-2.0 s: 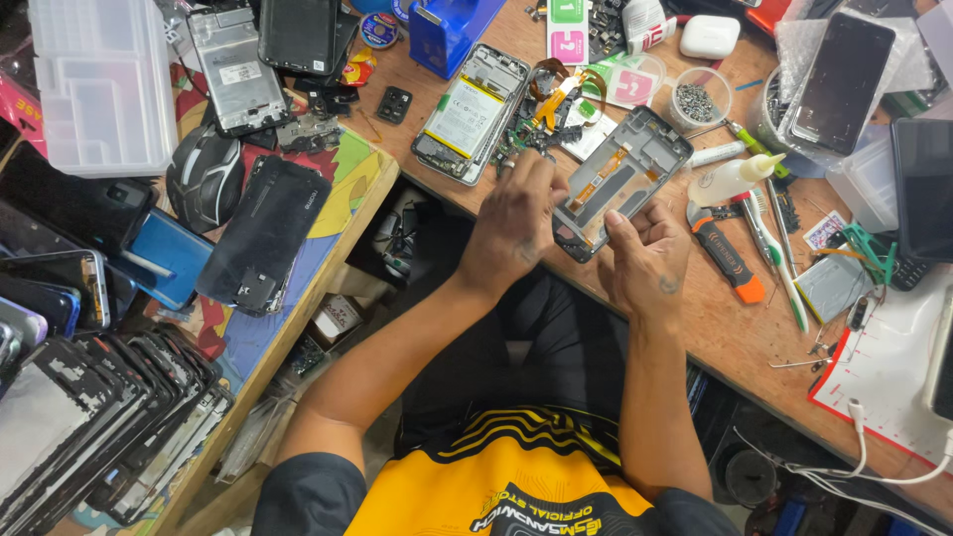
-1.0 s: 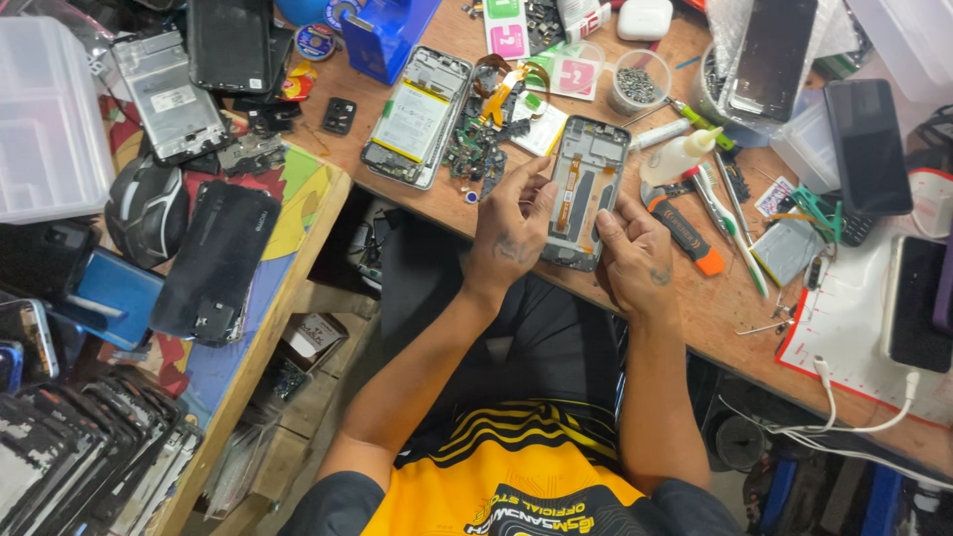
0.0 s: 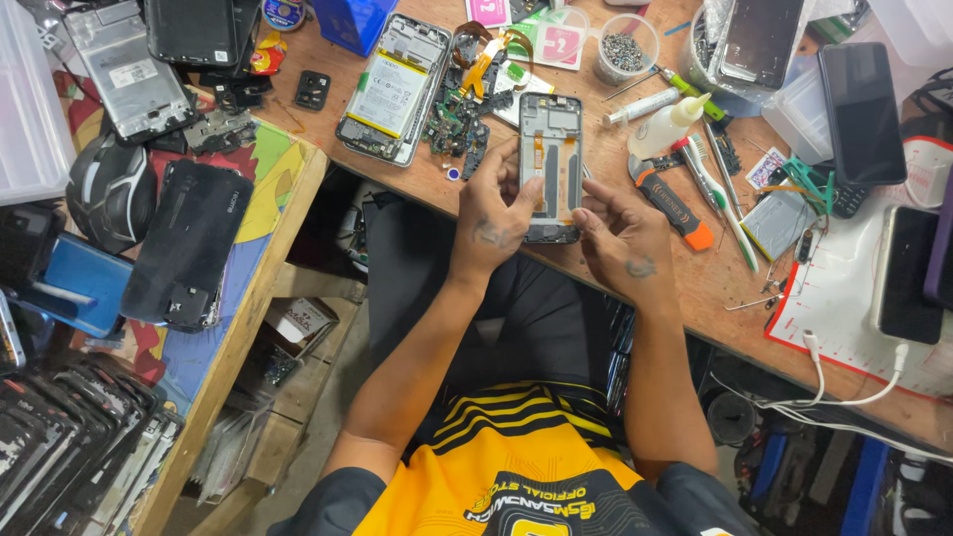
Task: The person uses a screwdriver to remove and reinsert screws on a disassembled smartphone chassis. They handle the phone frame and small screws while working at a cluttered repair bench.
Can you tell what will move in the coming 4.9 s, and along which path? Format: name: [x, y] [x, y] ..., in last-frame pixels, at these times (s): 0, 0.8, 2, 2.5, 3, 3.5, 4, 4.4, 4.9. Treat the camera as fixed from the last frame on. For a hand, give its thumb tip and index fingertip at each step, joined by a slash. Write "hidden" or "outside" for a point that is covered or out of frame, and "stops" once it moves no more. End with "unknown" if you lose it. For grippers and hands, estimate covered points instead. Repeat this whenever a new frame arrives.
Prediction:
precision screwdriver with red cap: [700, 174] [694, 173] [638, 208] [622, 215] [616, 213] stops
left hand: [539, 176]/[530, 143] [555, 222]/[530, 173] [570, 253]/[558, 220] [569, 250]/[558, 226] stops
right hand: [578, 214]/[584, 184] [693, 187]/[704, 172] [618, 211]/[700, 177] [610, 214]/[654, 185] [599, 212]/[643, 180] [593, 223]/[613, 194] [602, 218]/[634, 187] [601, 223]/[620, 186] [620, 208]/[632, 174]

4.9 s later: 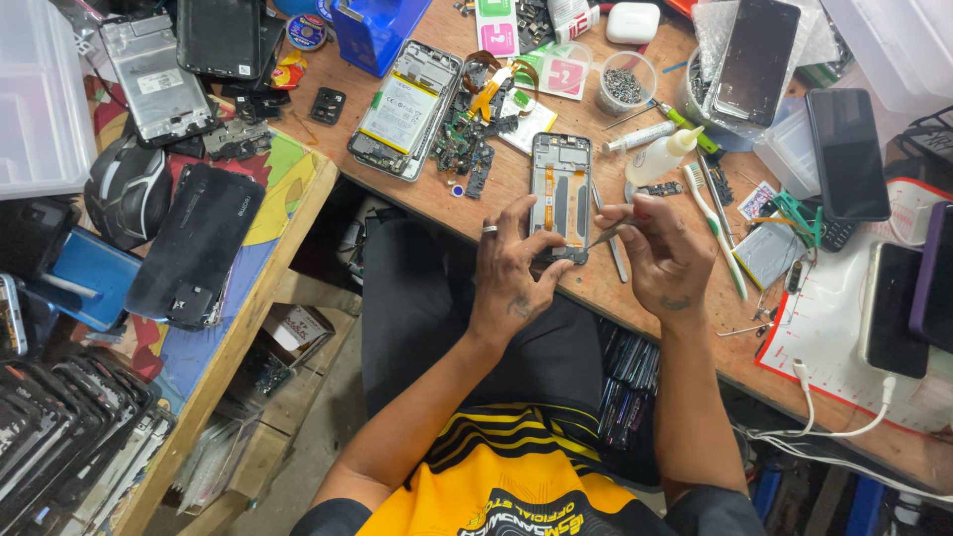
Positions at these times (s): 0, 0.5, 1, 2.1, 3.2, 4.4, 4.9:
precision screwdriver with red cap: [615, 231] [616, 231] [613, 231] [616, 225] [619, 221] [637, 226] [643, 224]
left hand: [571, 270]/[560, 246] [571, 270]/[560, 245] [566, 263]/[558, 241] [570, 260]/[560, 239] [585, 257]/[579, 240] [586, 246]/[577, 244] [522, 178]/[512, 180]
right hand: [621, 227]/[634, 196] [625, 225]/[640, 196] [615, 225]/[630, 199] [608, 231]/[635, 199] [619, 224]/[654, 182] [632, 227]/[689, 193] [633, 227]/[692, 193]

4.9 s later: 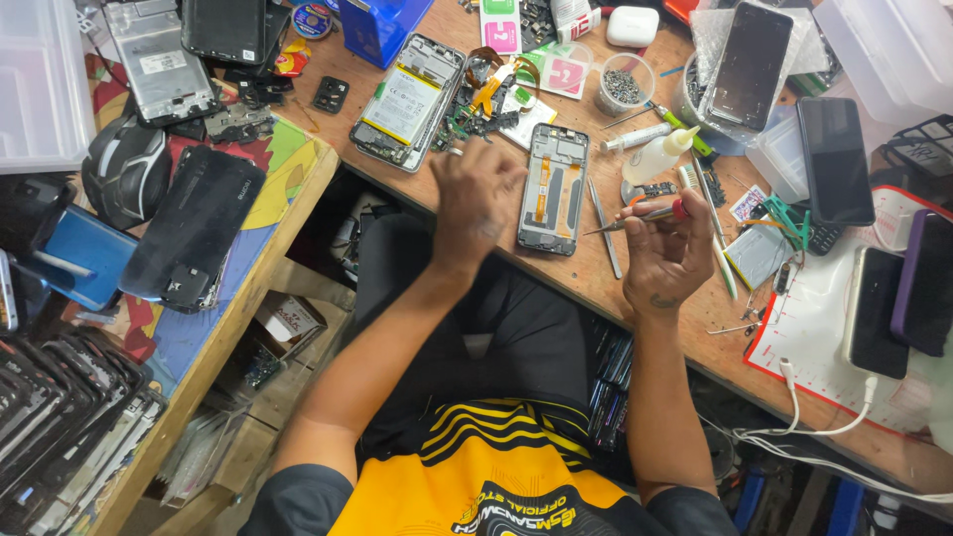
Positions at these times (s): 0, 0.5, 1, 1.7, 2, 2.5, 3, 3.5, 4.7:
precision screwdriver with red cap: [640, 219] [632, 221] [631, 221] [605, 227] [600, 239] [597, 234] [597, 236] [602, 230] [608, 224]
left hand: [523, 169]/[513, 171] [587, 84]/[582, 89] [615, 85]/[624, 82] [563, 256]/[567, 238] [568, 255]/[568, 238] [570, 252]/[571, 236] [577, 257]/[574, 235] stops
right hand: [631, 222]/[689, 190] [625, 224]/[678, 193] [617, 226]/[670, 194] [592, 234]/[630, 202] [575, 247]/[612, 224] [599, 239]/[615, 209] [583, 251]/[617, 220] [598, 233]/[619, 208] [591, 241]/[637, 199]

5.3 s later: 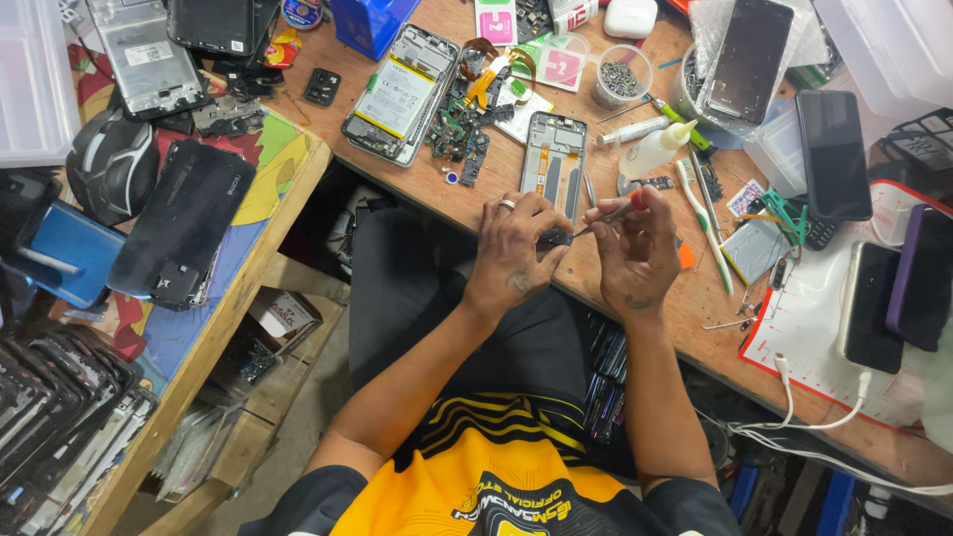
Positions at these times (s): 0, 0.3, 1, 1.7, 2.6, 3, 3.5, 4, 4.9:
grey phone chassis with orange flex cables: [552, 177] [553, 179] [562, 201] [552, 181] stops
precision screwdriver with red cap: [609, 217] [615, 216] [636, 215] [601, 218] [573, 211] [570, 210] [570, 213] stops
left hand: [568, 253]/[569, 229] [575, 249]/[568, 231] [624, 86]/[624, 82] [558, 254]/[553, 213] [552, 253]/[542, 225] stops
right hand: [596, 229]/[642, 188] [602, 226]/[659, 187] [617, 225]/[682, 194] [584, 231]/[636, 196] [553, 211]/[590, 183] [555, 216]/[586, 186] [564, 226]/[581, 193] [556, 231]/[563, 207] [552, 238]/[582, 198]

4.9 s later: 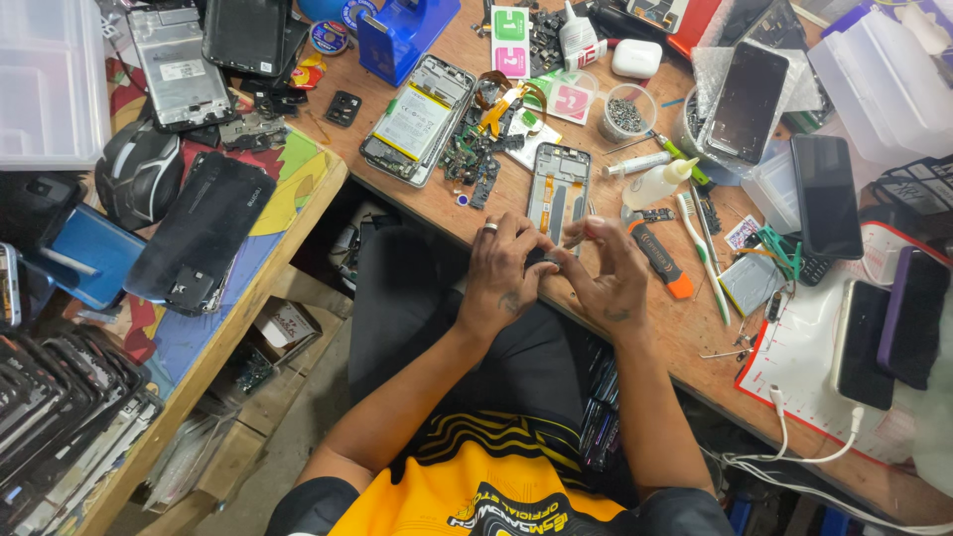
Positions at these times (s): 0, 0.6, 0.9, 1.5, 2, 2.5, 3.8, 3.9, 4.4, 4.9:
precision screwdriver with red cap: [573, 241] [575, 240] [584, 237] [587, 236] [585, 235] [585, 239] [588, 234] [588, 235] [593, 225] [604, 228]
right hand: [558, 258]/[589, 221] [560, 254]/[585, 221] [575, 245]/[595, 216] [579, 244]/[598, 219] [572, 245]/[595, 218] [569, 248]/[595, 219] [572, 249]/[605, 214] [577, 242]/[610, 211] [582, 236]/[623, 195] [589, 237]/[644, 202]

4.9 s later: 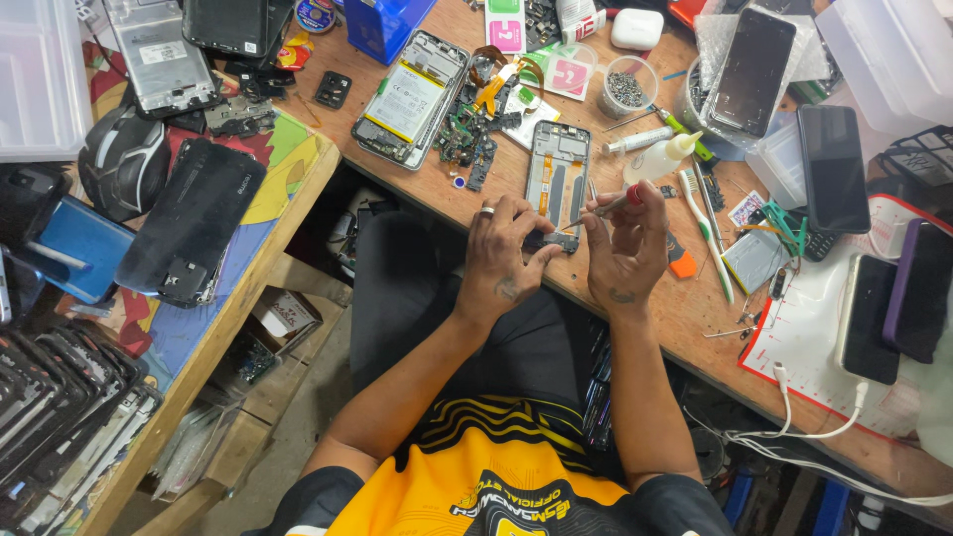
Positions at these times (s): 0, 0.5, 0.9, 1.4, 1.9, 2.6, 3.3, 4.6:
grey phone chassis with orange flex cables: [555, 185] [557, 186] [555, 187] [576, 200] [576, 200] [557, 186] stops
precision screwdriver with red cap: [602, 210] [594, 210] [600, 213] [643, 209] [643, 206] [600, 214] [597, 229] [594, 224]
left hand: [558, 250]/[548, 229] [558, 247]/[548, 228] [558, 245]/[551, 225] [593, 151]/[590, 148] [632, 87]/[642, 81] [564, 225]/[568, 221] stops
right hand: [586, 219]/[642, 182] [579, 220]/[628, 183] [586, 221]/[643, 186] [622, 214]/[704, 193] [623, 214]/[698, 189] [586, 224]/[632, 190] [575, 225]/[620, 207] [591, 230]/[615, 200]

